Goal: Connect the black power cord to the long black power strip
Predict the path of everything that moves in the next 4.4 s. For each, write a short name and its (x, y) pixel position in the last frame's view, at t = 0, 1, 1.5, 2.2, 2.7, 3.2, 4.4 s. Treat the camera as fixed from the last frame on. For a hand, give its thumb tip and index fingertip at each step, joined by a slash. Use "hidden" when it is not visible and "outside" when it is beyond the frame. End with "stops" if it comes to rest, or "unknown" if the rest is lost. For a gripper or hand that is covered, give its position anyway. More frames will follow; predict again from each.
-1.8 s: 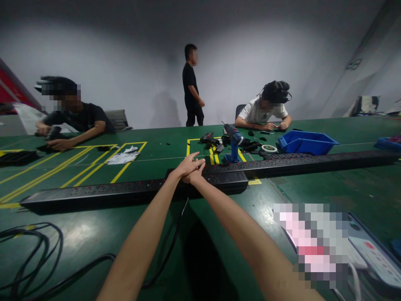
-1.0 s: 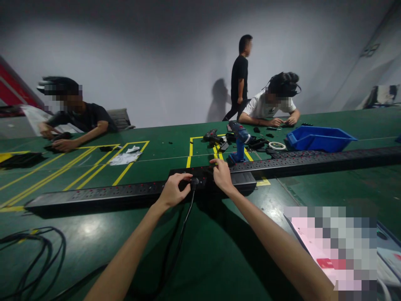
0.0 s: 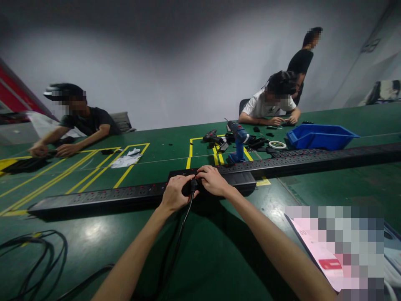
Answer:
left hand: (196, 191)/(195, 176) (195, 190)/(193, 180) (197, 193)/(192, 179) (190, 193)/(192, 180) (188, 193)/(192, 179) stops
right hand: (203, 179)/(196, 179) (195, 181)/(195, 181) (197, 174)/(196, 176) (187, 190)/(194, 204) (187, 188)/(188, 199) (190, 182)/(189, 195) (190, 181)/(190, 194)

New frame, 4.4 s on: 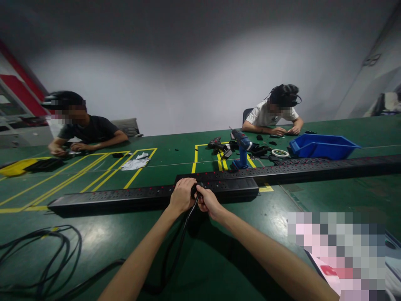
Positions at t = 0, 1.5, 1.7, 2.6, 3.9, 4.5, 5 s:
black power cord with plug: (190, 216) (197, 218) (196, 217) (198, 217) (197, 221) (208, 225) (209, 226)
left hand: (194, 193)/(198, 182) (195, 196)/(198, 183) (195, 195)/(198, 183) (195, 195)/(198, 183) (193, 194)/(198, 186) (202, 197)/(198, 185) (202, 198)/(199, 184)

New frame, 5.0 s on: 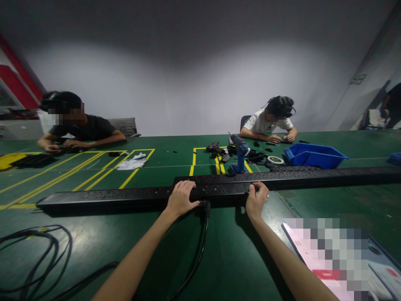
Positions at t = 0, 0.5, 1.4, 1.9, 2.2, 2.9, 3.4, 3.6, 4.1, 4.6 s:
long black power strip: (149, 200) (148, 200) (144, 199) stops
left hand: (199, 201)/(197, 186) (200, 201)/(202, 184) (194, 201)/(199, 185) (191, 200)/(197, 185) (191, 201)/(195, 181) (192, 201)/(194, 176) (192, 200)/(194, 178) (192, 200)/(195, 177) (198, 211)/(208, 185) (201, 211)/(210, 205)
right hand: (253, 185)/(253, 184) (246, 187)/(250, 181) (238, 191)/(239, 184) (234, 193)/(235, 185) (236, 191)/(237, 184) (236, 195)/(237, 182) (235, 194)/(237, 181) (237, 194)/(237, 182) stops

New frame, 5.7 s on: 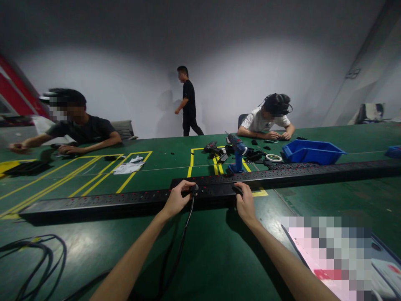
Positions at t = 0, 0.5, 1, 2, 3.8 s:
right hand: (240, 195)/(235, 185) (239, 195)/(235, 185) (239, 195)/(234, 185) (239, 195)/(234, 186) (189, 172)/(193, 176)

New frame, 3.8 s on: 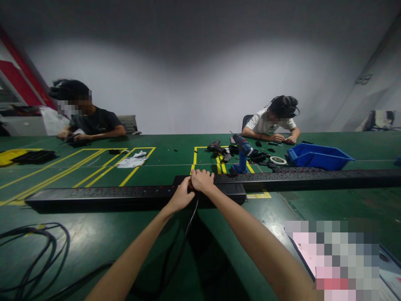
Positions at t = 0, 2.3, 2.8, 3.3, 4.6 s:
black power cord with plug: (192, 217) (190, 219) (190, 227) (190, 226) (192, 217)
left hand: (194, 190)/(195, 179) (212, 177)/(212, 174) (214, 175)/(212, 173) (213, 169)/(209, 167) (195, 189)/(200, 186)

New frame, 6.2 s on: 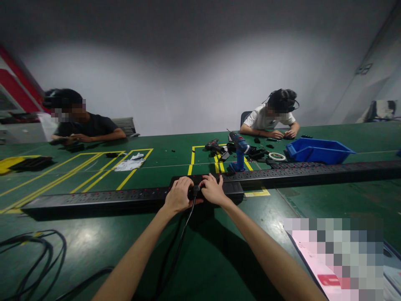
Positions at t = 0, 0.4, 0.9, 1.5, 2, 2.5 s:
right hand: (204, 188)/(199, 188) (203, 187)/(199, 187) (200, 185)/(198, 185) (201, 185)/(199, 185) (200, 186)/(198, 185) (204, 180)/(202, 180)

